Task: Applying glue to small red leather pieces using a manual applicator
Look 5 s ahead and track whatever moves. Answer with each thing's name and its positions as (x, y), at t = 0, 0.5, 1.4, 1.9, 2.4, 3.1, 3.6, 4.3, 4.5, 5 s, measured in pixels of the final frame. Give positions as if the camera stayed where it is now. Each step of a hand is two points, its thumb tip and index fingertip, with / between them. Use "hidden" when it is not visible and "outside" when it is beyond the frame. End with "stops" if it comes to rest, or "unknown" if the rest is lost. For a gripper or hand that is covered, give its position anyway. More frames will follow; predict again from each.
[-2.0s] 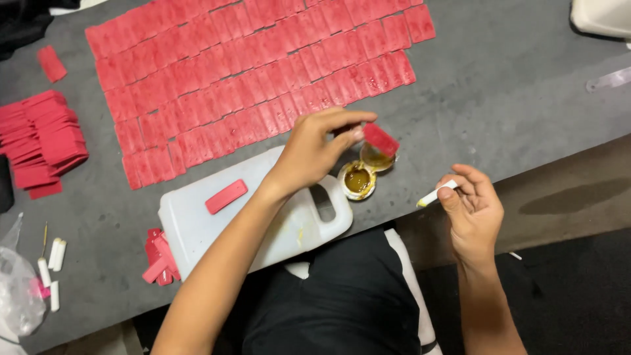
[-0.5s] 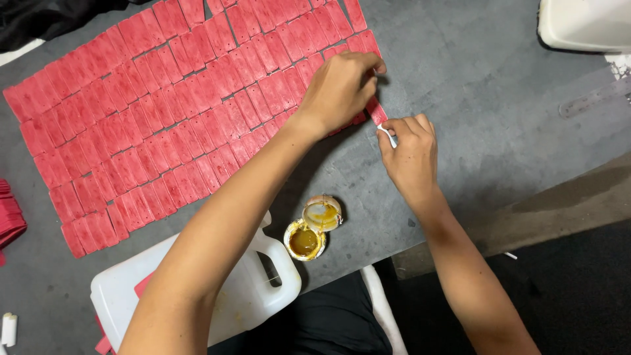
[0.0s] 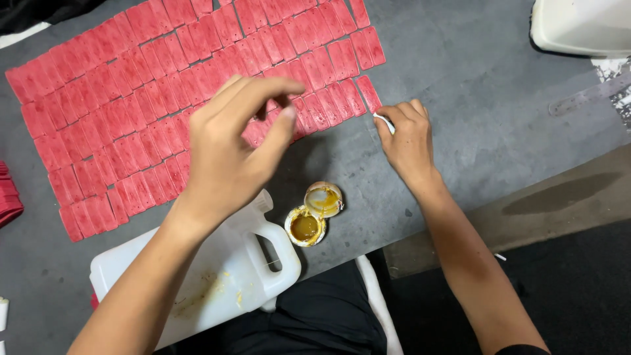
white glue applicator stick: (385, 122) (390, 101) (384, 106) (384, 106) (383, 104) (378, 75) (398, 142) (358, 249) (332, 242) (304, 225)
small red leather piece: hidden hidden hidden hidden hidden hidden hidden (165, 308) (177, 306) (180, 304)
left hand: (287, 106)/(299, 98) (100, 276)/(94, 264) (111, 296)/(102, 284) (109, 301)/(99, 290) (105, 304)/(98, 293) (108, 303)/(102, 292) (134, 294)/(116, 272) (151, 328)/(140, 314) (167, 325)/(156, 315) (168, 325)/(155, 313)
right hand: (377, 119)/(377, 114) (390, 100)/(390, 98) (385, 109)/(386, 109) (384, 108)/(385, 107) (384, 107)/(385, 107) (379, 75)/(380, 74) (405, 130)/(405, 122) (371, 245)/(373, 240) (342, 246)/(345, 234) (303, 226)/(309, 222)

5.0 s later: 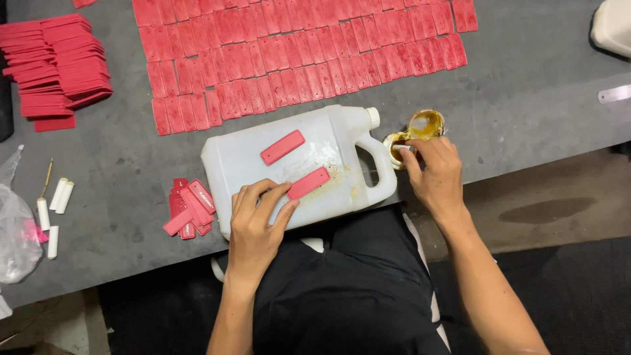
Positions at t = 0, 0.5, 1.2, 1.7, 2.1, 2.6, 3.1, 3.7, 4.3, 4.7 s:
white glue applicator stick: (402, 148) (440, 148) (490, 140) (320, 173) (301, 185) (305, 180) (287, 191) (298, 185) (299, 192) (300, 196)
left hand: (296, 199)/(288, 185) (294, 194)/(285, 186) (286, 198)/(285, 185) (271, 192)/(276, 178) (256, 189)/(264, 171) (235, 175)/(245, 161) (238, 175)/(243, 162) (240, 176)/(245, 163) stops
right hand: (401, 149)/(408, 145) (460, 145)/(454, 145) (523, 148)/(518, 141) (328, 180)/(323, 177) (316, 188)/(307, 187) (317, 186)/(308, 185) (304, 191)/(295, 191) (309, 189)/(301, 190) (318, 196)/(308, 197) (317, 197)/(309, 196)

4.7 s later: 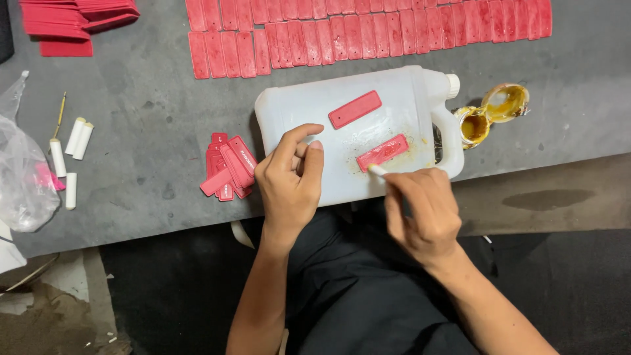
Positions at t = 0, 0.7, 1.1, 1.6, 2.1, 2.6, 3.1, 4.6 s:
white glue applicator stick: (379, 172) (389, 157) (411, 137) (408, 152) (413, 149) (401, 147) (407, 157) (367, 181)
right hand: (398, 175)/(391, 173) (407, 161)/(397, 161) (420, 141)/(410, 140) (426, 151)/(415, 154) (429, 152)/(419, 155) (417, 146)/(406, 151) (422, 163)/(411, 164) (382, 188)/(374, 188)

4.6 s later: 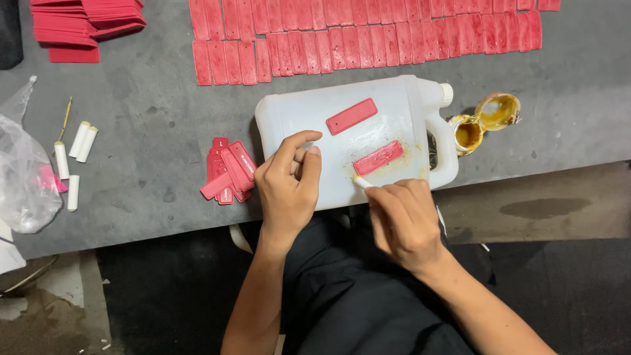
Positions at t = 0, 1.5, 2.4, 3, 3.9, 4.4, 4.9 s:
white glue applicator stick: (363, 183) (420, 196) (516, 162) (570, 83) (567, 77) (562, 81) (553, 78)
small red leather piece: (379, 158) (388, 158) (552, 95) (555, 51) (565, 54) (556, 56) (555, 45)
left hand: (311, 149)/(320, 138) (374, 180)/(363, 163) (522, 91)/(535, 71) (552, 32)/(556, 33) (442, 15)/outside (320, 101)/(322, 83) (289, 128)/(289, 107)
right hand: (378, 190)/(370, 190) (436, 205)/(429, 201) (531, 158)/(545, 147) (563, 75)/(572, 73) (569, 79)/(569, 76) (566, 85)/(568, 80) (552, 73)/(552, 73)

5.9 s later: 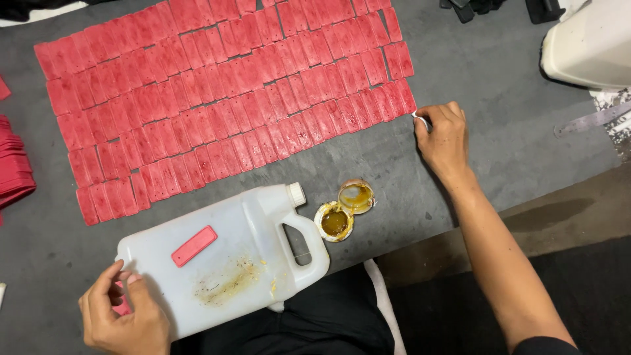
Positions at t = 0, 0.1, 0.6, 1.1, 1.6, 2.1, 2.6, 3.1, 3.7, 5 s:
white glue applicator stick: (421, 119) (422, 119) (411, 200) (355, 244) (336, 220) (369, 232) (430, 271) (213, 285) (226, 288) (193, 308)
small red leather piece: hidden hidden hidden (175, 277) (208, 284) (209, 281) (205, 283) (205, 284) (212, 287) (211, 285)
left hand: (130, 278)/(118, 264) (128, 278)/(116, 265) (178, 274)/(163, 257) (165, 298)/(155, 285) (199, 304)/(186, 287) (202, 297)/(193, 293) (194, 300)/(188, 296) (197, 307)/(186, 298) (200, 308)/(188, 299) (138, 309)/(137, 291)
right hand: (420, 120)/(418, 115) (421, 120)/(419, 117) (418, 193)/(424, 182) (363, 248)/(369, 236) (336, 220)/(341, 215) (378, 235)/(379, 229) (444, 284)/(448, 275) (223, 283)/(219, 278) (235, 287)/(232, 285) (206, 305)/(198, 307)

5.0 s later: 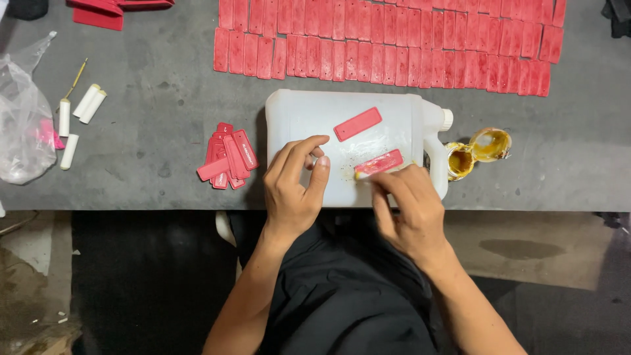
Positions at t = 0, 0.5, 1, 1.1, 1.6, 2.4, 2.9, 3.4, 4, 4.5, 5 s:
white glue applicator stick: (363, 177) (370, 179) (364, 176) (387, 172) (359, 169) (404, 153) (402, 155) (408, 154) (408, 163) (378, 176) (404, 163)
right hand: (377, 178)/(372, 177) (383, 175)/(376, 175) (383, 181)/(376, 179) (391, 182)/(386, 180) (378, 172)/(371, 172) (414, 156)/(408, 154) (421, 158)/(411, 155) (422, 155)/(415, 156) (421, 164)/(413, 165) (391, 181)/(385, 177) (407, 173)/(401, 169)

